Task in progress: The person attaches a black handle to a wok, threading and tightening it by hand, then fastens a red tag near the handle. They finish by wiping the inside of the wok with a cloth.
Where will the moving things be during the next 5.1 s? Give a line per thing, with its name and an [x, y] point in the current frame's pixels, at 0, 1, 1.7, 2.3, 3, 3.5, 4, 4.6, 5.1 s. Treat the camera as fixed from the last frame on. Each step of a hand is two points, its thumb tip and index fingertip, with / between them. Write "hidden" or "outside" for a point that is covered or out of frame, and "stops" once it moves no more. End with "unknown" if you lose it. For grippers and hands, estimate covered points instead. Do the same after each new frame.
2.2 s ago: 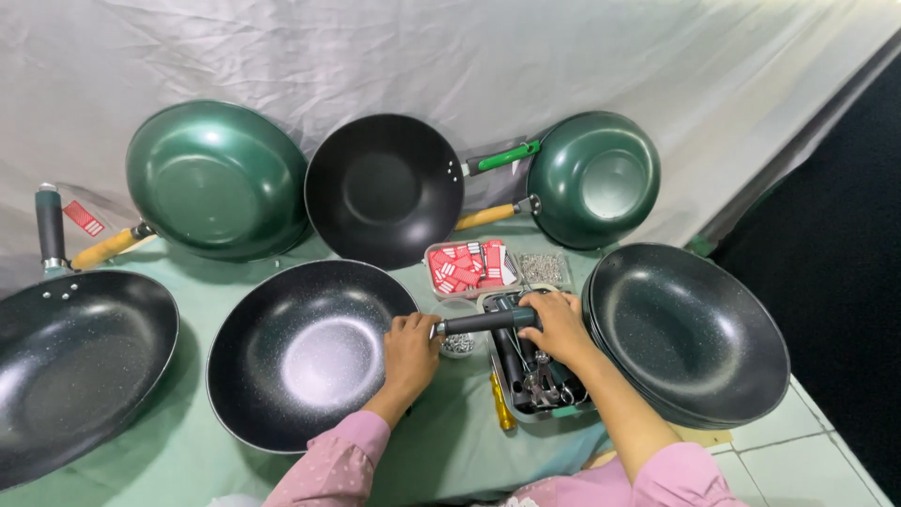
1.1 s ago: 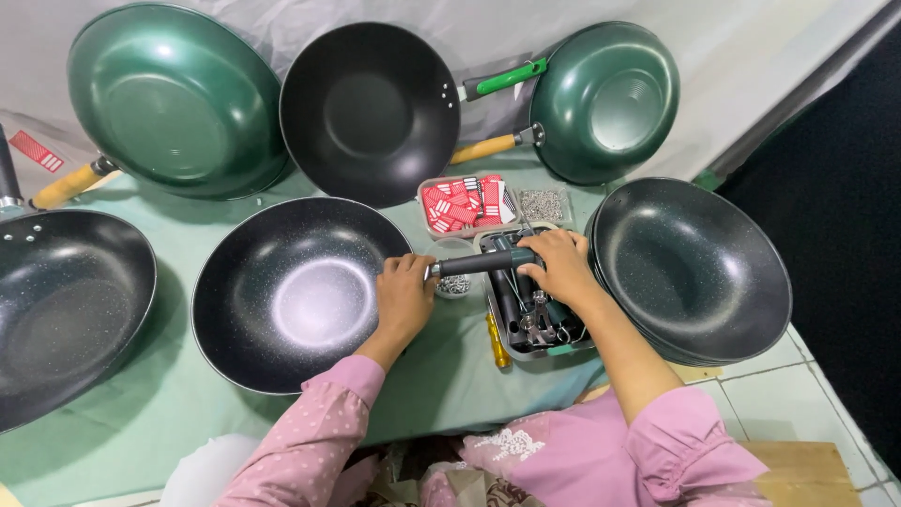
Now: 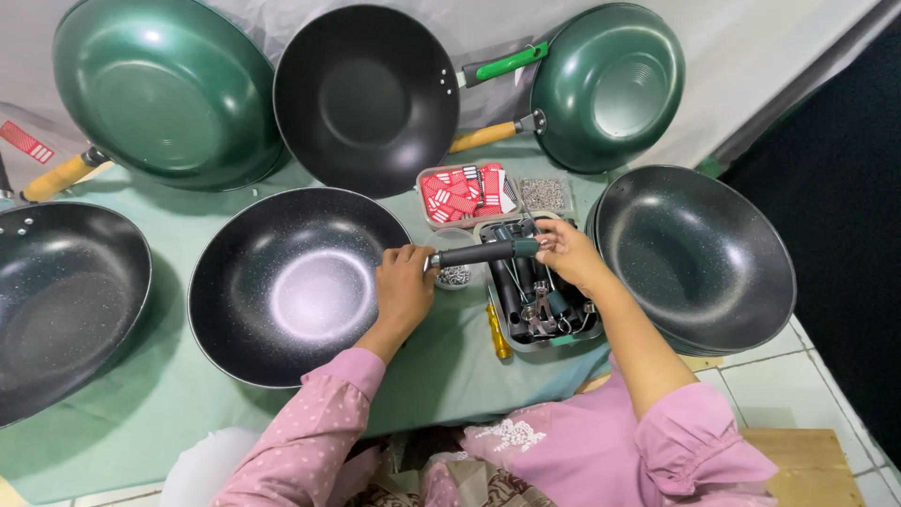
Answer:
right hand: [537, 257]/[538, 222] [546, 235]/[537, 230] [548, 234]/[540, 228] [542, 253]/[540, 228] [542, 233]/[538, 237] [545, 235]/[536, 242] [545, 234]/[541, 232] stops

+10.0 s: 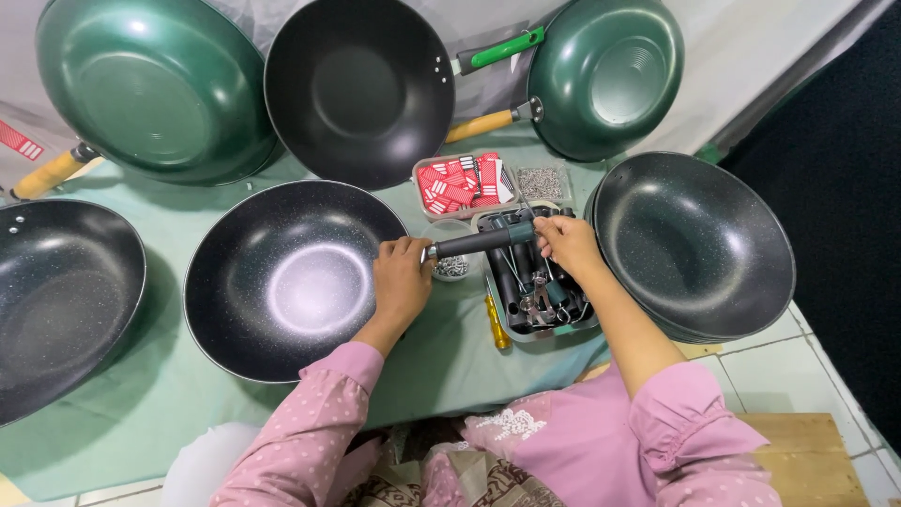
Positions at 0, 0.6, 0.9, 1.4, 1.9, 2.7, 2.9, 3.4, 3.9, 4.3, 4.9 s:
right hand: [536, 218]/[536, 239] [537, 231]/[539, 219] [538, 224]/[534, 231] [534, 225]/[537, 219] [538, 233]/[535, 209] [537, 224]/[532, 224] [538, 223]/[533, 223] [536, 240]/[538, 218] [537, 225]/[534, 231] [536, 230]/[537, 220] [537, 222]/[533, 229]

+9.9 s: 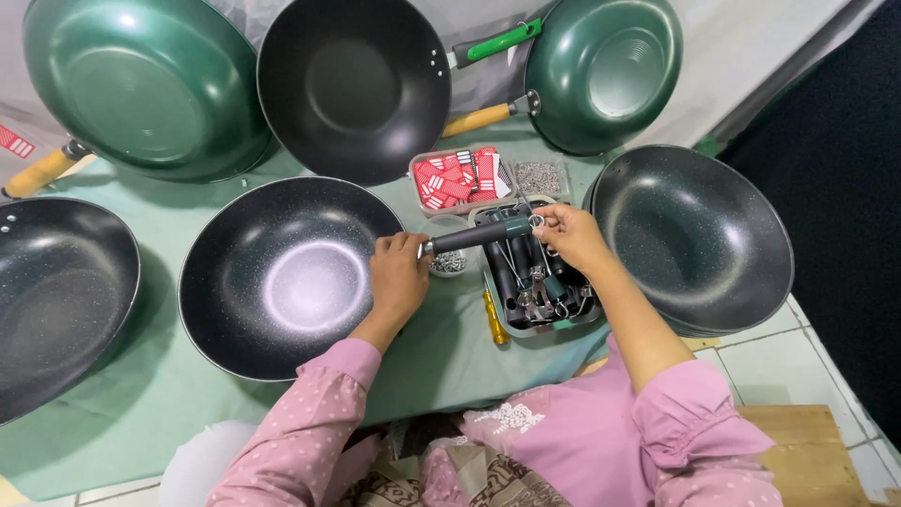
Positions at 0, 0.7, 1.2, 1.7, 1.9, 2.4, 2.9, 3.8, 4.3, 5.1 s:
left hand: [426, 259]/[425, 241] [427, 259]/[425, 240] [427, 259]/[426, 240] [427, 259]/[425, 241] [426, 260]/[425, 242] [425, 261]/[424, 242] [427, 260]/[423, 242] [433, 243]/[425, 233] [507, 148]/[502, 165] [527, 148]/[519, 170]
right hand: [537, 233]/[537, 212] [534, 218]/[533, 218] [537, 212]/[540, 233] [533, 213]/[536, 237] [532, 213]/[536, 239] [532, 214]/[533, 236] [537, 207]/[533, 233] [542, 188]/[540, 187] [528, 153]/[526, 156] [530, 171]/[525, 178]

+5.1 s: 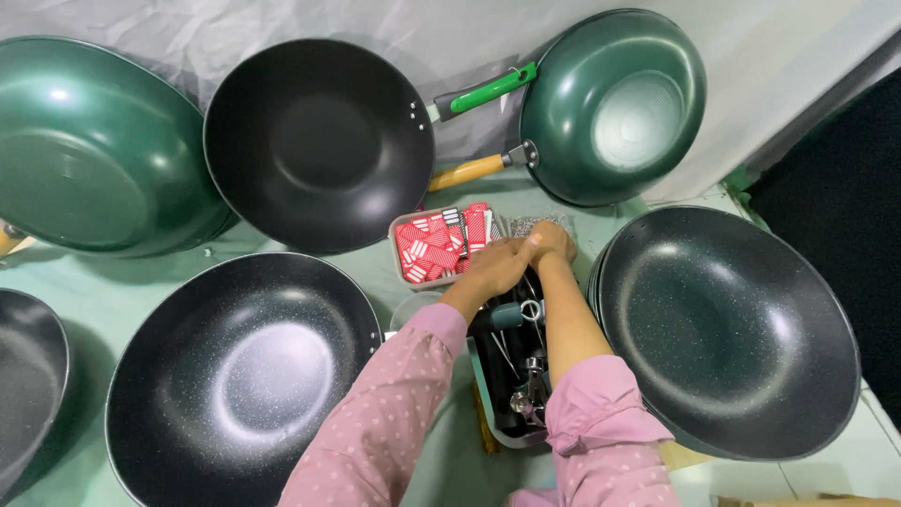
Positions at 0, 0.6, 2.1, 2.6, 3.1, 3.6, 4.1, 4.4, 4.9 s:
red paper tag: hidden [477, 238] [441, 250] [407, 304] [353, 363] [341, 385] [334, 396] stops
small metal tag chain: [535, 239] [504, 207] [450, 222] [398, 279] [374, 330] [350, 370] [340, 385] [338, 395] [360, 375]
left hand: [535, 231]/[526, 244] [482, 209]/[490, 217] [426, 237]/[424, 236] [408, 313]/[398, 312] [356, 375]/[356, 363] [352, 394]/[352, 374] [353, 406]/[347, 388] [350, 404]/[350, 393] [337, 403]/[343, 398]
right hand: [541, 236]/[535, 242] [511, 199]/[508, 198] [459, 210]/[454, 211] [416, 262]/[413, 261] [377, 320]/[377, 316] [350, 370]/[353, 361] [343, 389]/[346, 378] [339, 396]/[341, 384] [377, 371]/[365, 361]

